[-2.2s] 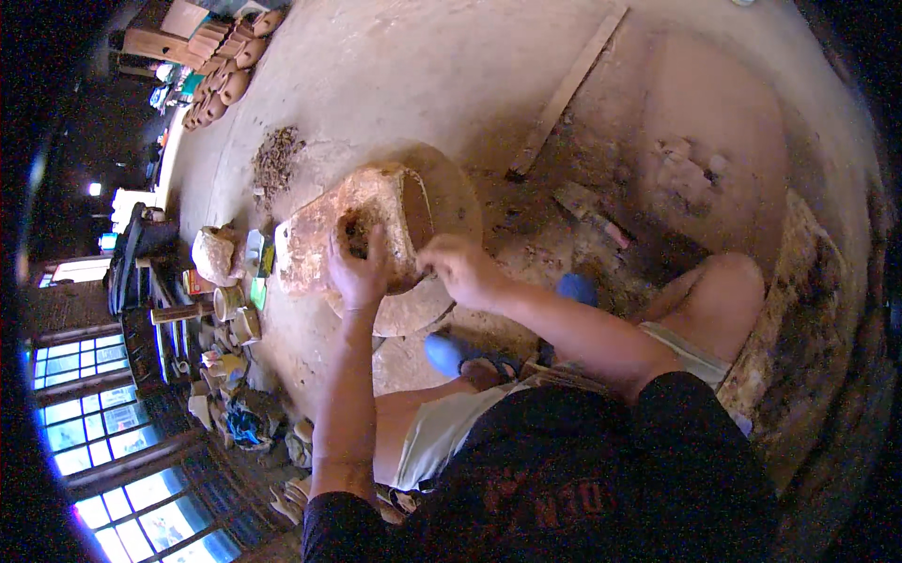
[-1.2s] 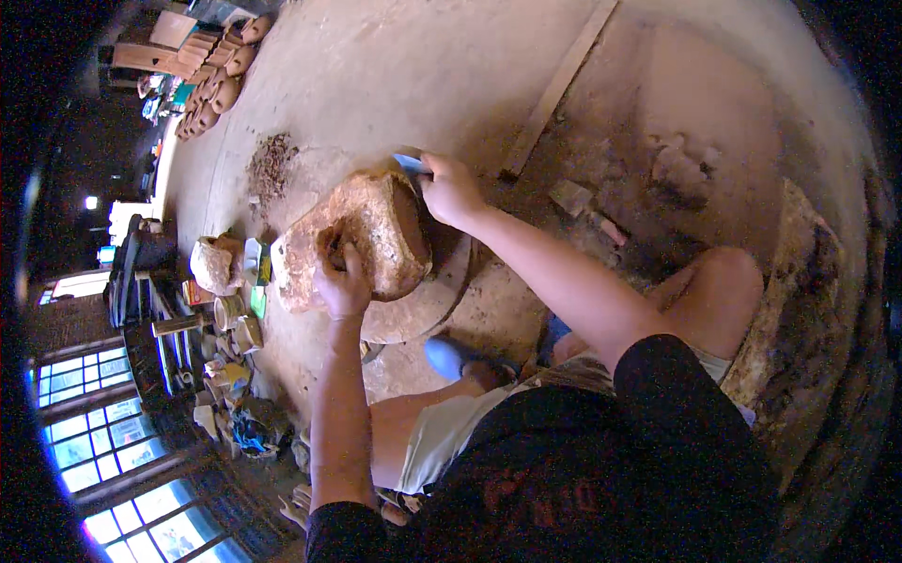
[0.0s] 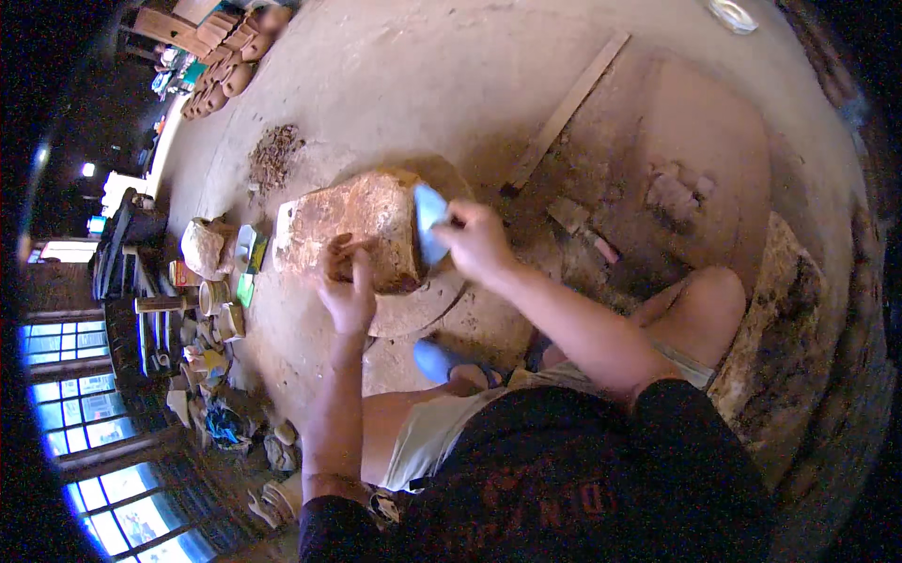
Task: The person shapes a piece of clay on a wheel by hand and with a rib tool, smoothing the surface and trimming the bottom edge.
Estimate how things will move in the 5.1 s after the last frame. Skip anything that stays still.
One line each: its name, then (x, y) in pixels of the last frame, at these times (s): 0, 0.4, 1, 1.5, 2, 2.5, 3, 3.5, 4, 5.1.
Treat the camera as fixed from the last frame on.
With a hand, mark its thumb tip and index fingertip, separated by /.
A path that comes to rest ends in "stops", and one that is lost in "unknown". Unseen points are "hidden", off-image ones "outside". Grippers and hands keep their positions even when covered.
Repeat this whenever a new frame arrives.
clay-stained plaster mold with clay inside: (350, 231) (360, 227) (360, 233) (366, 225) (378, 238) (399, 229) (400, 226) (397, 225) (395, 225) (393, 234)
light blue rib tool: (430, 222) (432, 207) (497, 275) (560, 271) stops
round pottery wheel: (400, 246) (400, 246) (407, 234) stops
left hand: (368, 251)/(359, 234) (366, 244)/(358, 226) (384, 219)/(371, 204) (411, 248)/(363, 204) (374, 275)/(335, 261) (471, 247)/(456, 215) (478, 236)/(456, 206) (476, 240)/(455, 209) (477, 231)/(458, 204) (462, 237)/(447, 212)
right hand: (436, 232)/(437, 226) (441, 227)/(436, 214) (498, 281)/(505, 262) (588, 181)/(591, 209) (727, 143)/(753, 130) (520, 315)/(499, 286) (497, 315)/(483, 276) (479, 315)/(459, 291) (489, 302)/(484, 291) (537, 259)/(535, 253)

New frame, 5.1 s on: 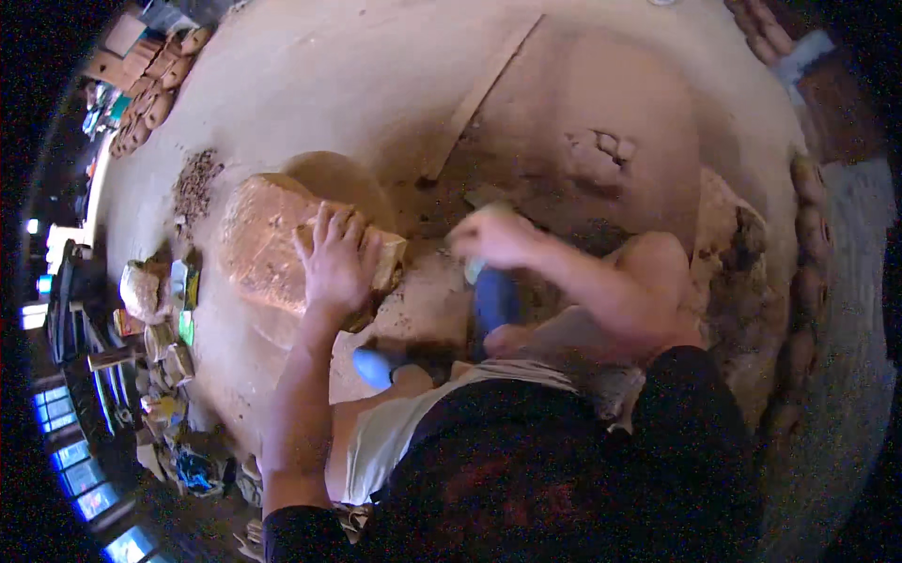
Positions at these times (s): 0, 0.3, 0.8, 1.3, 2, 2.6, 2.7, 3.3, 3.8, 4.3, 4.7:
small lump of clay: hidden (616, 156) (545, 188) (454, 305) (456, 270) (402, 269) (393, 278) (386, 306) (393, 298) (401, 290) (399, 248)
left hand: (376, 238)/(359, 215) (387, 226)/(369, 205) (387, 222)/(368, 203) (450, 299)/(457, 314) (375, 231)/(364, 225) (375, 243)/(359, 219) (372, 251)/(356, 226) (370, 271)/(356, 241) (368, 272)/(355, 242) (365, 261)/(359, 245) (401, 259)/(405, 256)
right hand: (458, 250)/(456, 244) (605, 174)/(608, 173) (543, 195)/(545, 195) (456, 320)/(465, 300) (445, 291)/(437, 272) (411, 298)/(398, 277) (414, 302)/(402, 276) (392, 324)/(390, 330) (413, 304)/(412, 297) (413, 317)/(403, 302) (416, 267)/(405, 244)

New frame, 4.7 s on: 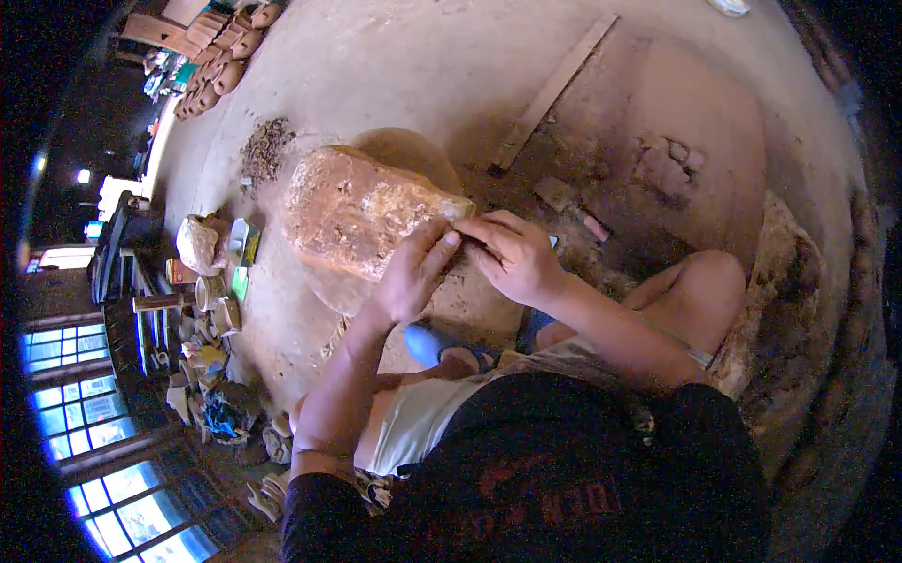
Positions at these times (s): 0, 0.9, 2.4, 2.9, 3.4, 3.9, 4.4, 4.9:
clay-stained plaster mold with clay inside: (372, 214) (377, 211) (367, 213) (366, 215) (367, 217) (355, 215) (343, 220) (347, 222)
small lump of clay: (455, 229) (445, 274) (472, 245) (487, 240) hidden hidden hidden hidden
left hand: (456, 240)/(461, 238) (417, 211)/(400, 191) (470, 254)/(470, 253) (404, 208)/(399, 203) (411, 231)/(390, 207) (422, 230)/(398, 207) (424, 239)/(396, 213) (425, 242)/(402, 216)
right hand: (470, 249)/(462, 226) (459, 280)/(450, 278) (484, 262)/(477, 234) (488, 253)/(483, 239) (450, 296)/(451, 276) (452, 298)/(445, 293) (465, 274)/(445, 280) (482, 290)/(477, 280)

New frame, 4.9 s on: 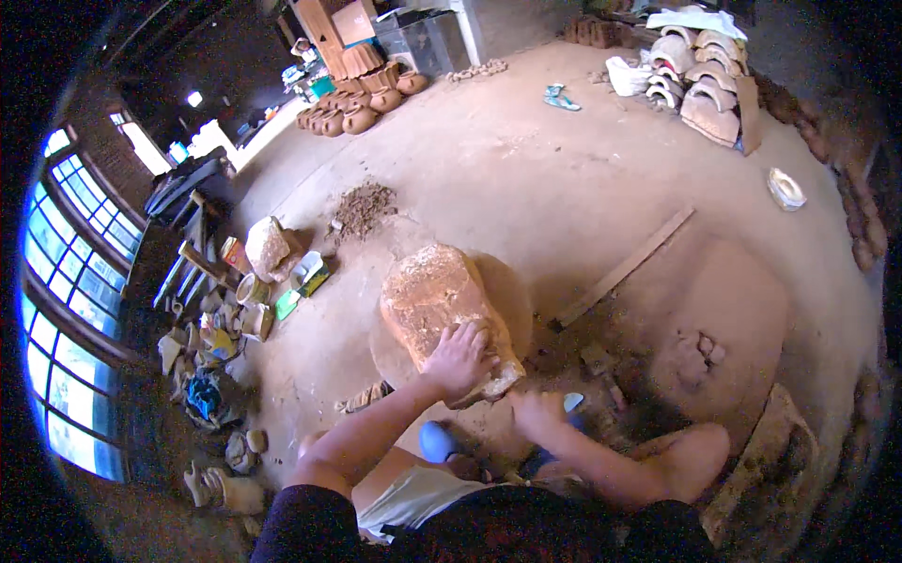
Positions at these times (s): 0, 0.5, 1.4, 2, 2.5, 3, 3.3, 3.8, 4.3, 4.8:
clay-stained plaster mold with clay inside: (445, 318) (445, 322) (437, 322) (423, 308) (432, 297) (431, 302) (436, 299) (423, 300) stops
light blue rib tool: (571, 403) (571, 403) (571, 403) (571, 403) (571, 403) (571, 403) (568, 386) (562, 356) (524, 419) (524, 419)
metal trowel with reddish handle: (605, 373) (605, 373) (605, 373) (605, 373) (605, 373) (605, 373) (605, 373) (605, 373) (603, 367) (541, 349)
left hand: (493, 360)/(483, 333) (496, 361)/(483, 328) (475, 377)/(443, 327) (402, 361)/(387, 321) (411, 322)/(396, 306) (391, 319)/(390, 310) (405, 313)/(393, 305) (407, 318)/(387, 312) (400, 317)/(385, 310) (400, 309)/(390, 317)
right hand: (516, 415)/(515, 406) (501, 412)/(507, 398) (669, 354)/(673, 340) (514, 300)/(535, 305) (454, 259)/(474, 240) (504, 265)/(514, 259) (571, 399)/(569, 395) (560, 369)/(572, 362) (607, 386)/(613, 378) (549, 365)/(547, 379)

